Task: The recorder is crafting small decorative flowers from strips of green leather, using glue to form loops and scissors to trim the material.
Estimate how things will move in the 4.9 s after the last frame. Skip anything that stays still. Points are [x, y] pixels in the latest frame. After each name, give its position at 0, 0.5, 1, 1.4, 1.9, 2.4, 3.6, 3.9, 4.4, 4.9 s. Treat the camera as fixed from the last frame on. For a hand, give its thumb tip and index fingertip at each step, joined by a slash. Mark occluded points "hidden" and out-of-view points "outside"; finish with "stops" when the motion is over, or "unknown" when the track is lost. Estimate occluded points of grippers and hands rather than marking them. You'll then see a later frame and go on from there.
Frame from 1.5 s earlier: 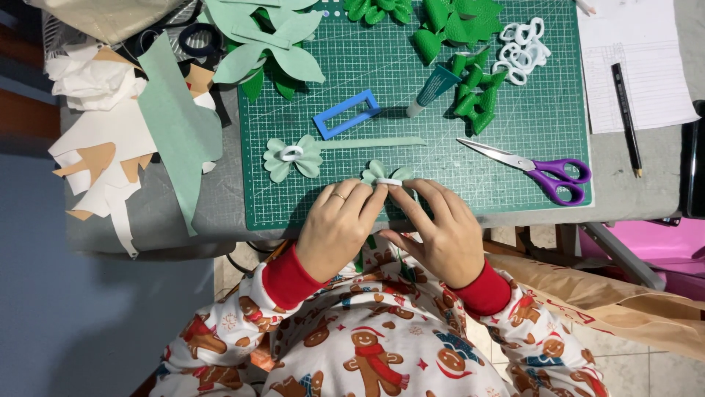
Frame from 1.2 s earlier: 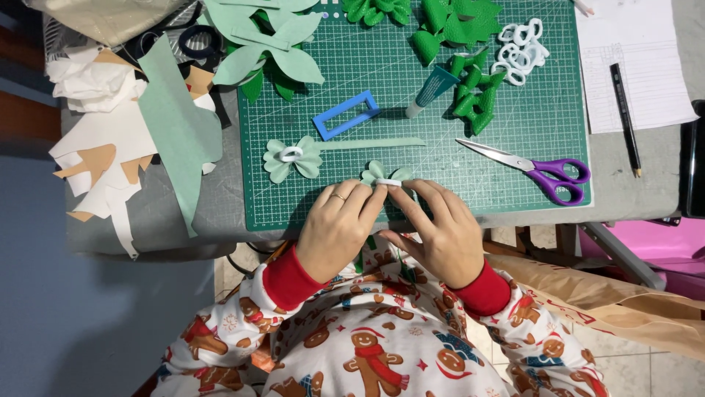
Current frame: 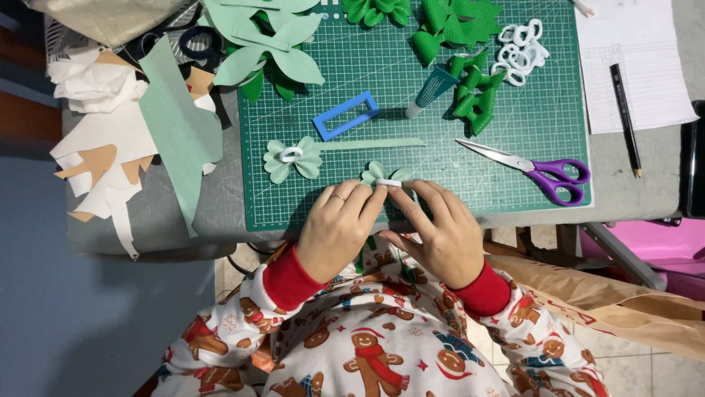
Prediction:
left hand: [370, 192]/[386, 182] [370, 193]/[386, 183] [371, 192]/[386, 183] [371, 193]/[386, 184] [370, 196]/[384, 185] [367, 192]/[381, 183] [379, 200]/[371, 158] stops
right hand: [382, 225]/[391, 185] [383, 225]/[390, 185] [383, 225]/[390, 185] [382, 226]/[391, 185] [382, 226]/[388, 186] [384, 222]/[387, 183] [391, 200]/[402, 189] [399, 195]/[405, 189] [386, 194]/[378, 188] [424, 157]/[420, 152]

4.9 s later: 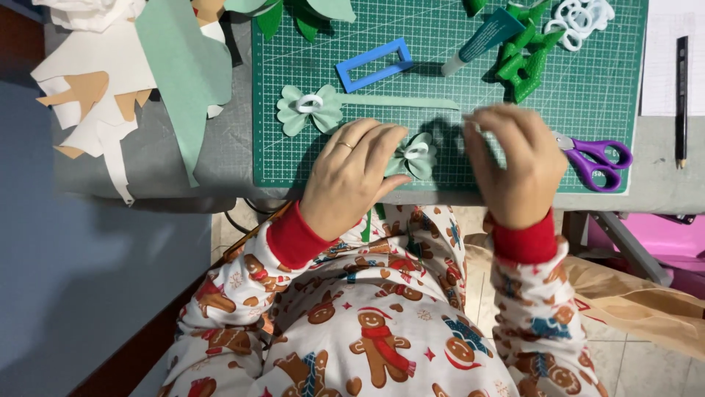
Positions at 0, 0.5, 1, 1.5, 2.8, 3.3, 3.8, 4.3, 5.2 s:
thin green leather strip: [398, 101] [397, 106] [451, 89] [430, 164] [404, 85] [422, 202] [429, 210] [433, 206] [434, 203]
teal glue tube: [485, 39] [485, 39] [485, 39] [485, 39] [630, 47] [558, 150] [527, 189] [514, 199] [511, 203]
left hand: [411, 170]/[407, 122] [431, 222]/[430, 189] [465, 190]/[473, 140] [430, 130]/[438, 87] [443, 34]/[458, 47] [424, 197]/[437, 192] [428, 195]/[430, 186] [426, 199]/[427, 187] [425, 199]/[425, 188]
right hand: [465, 124]/[462, 117] [454, 123]/[462, 110] [495, 142]/[506, 129] [463, 229]/[472, 214] [678, 54]/[672, 12] [599, 152]/[591, 130] [559, 196]/[563, 185] [547, 214]/[554, 195] [539, 218]/[551, 200]

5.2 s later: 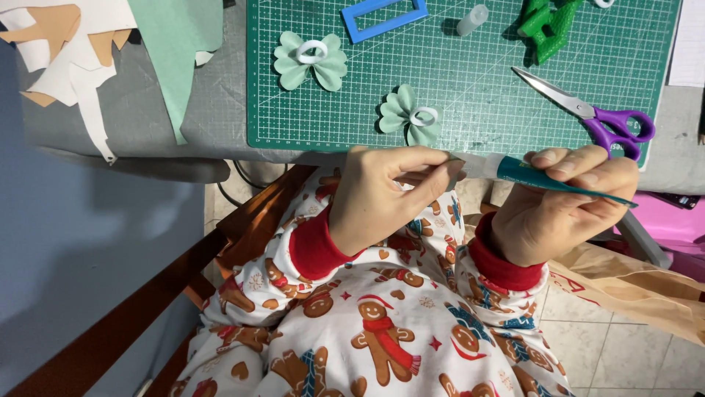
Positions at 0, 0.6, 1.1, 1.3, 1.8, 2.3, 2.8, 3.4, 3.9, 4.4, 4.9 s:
mint green petal bow with white elastic loop: [411, 116] [411, 116] [411, 116] [411, 116] [411, 116] [411, 116] [411, 116] [411, 116] [418, 127] [428, 128] [456, 143]
thin green leather strip: [454, 176] [455, 175] [456, 172] [453, 174] [454, 171] [432, 170] [434, 143] [455, 156] [500, 146] [479, 118] [505, 107]
teal glue tube: [544, 179] [547, 180] [551, 178] [560, 187] [547, 180] outside outside outside stops
left hand: [448, 170]/[448, 158] [447, 171]/[448, 159] [447, 170]/[448, 164] [447, 171]/[447, 163] [447, 170]/[446, 161] [432, 163]/[427, 151] [430, 144]/[426, 134] [454, 148]/[458, 133] [403, 135]/[410, 82] [415, 136]/[411, 94] [440, 144]/[456, 134]
right hand: [577, 196]/[589, 176] [576, 196]/[593, 176] [577, 192]/[596, 174] [591, 208]/[607, 186] [578, 179]/[593, 179] outside outside [465, 150]/[464, 135] [505, 138]/[512, 130] [455, 137]/[484, 107] [481, 138]/[505, 97]

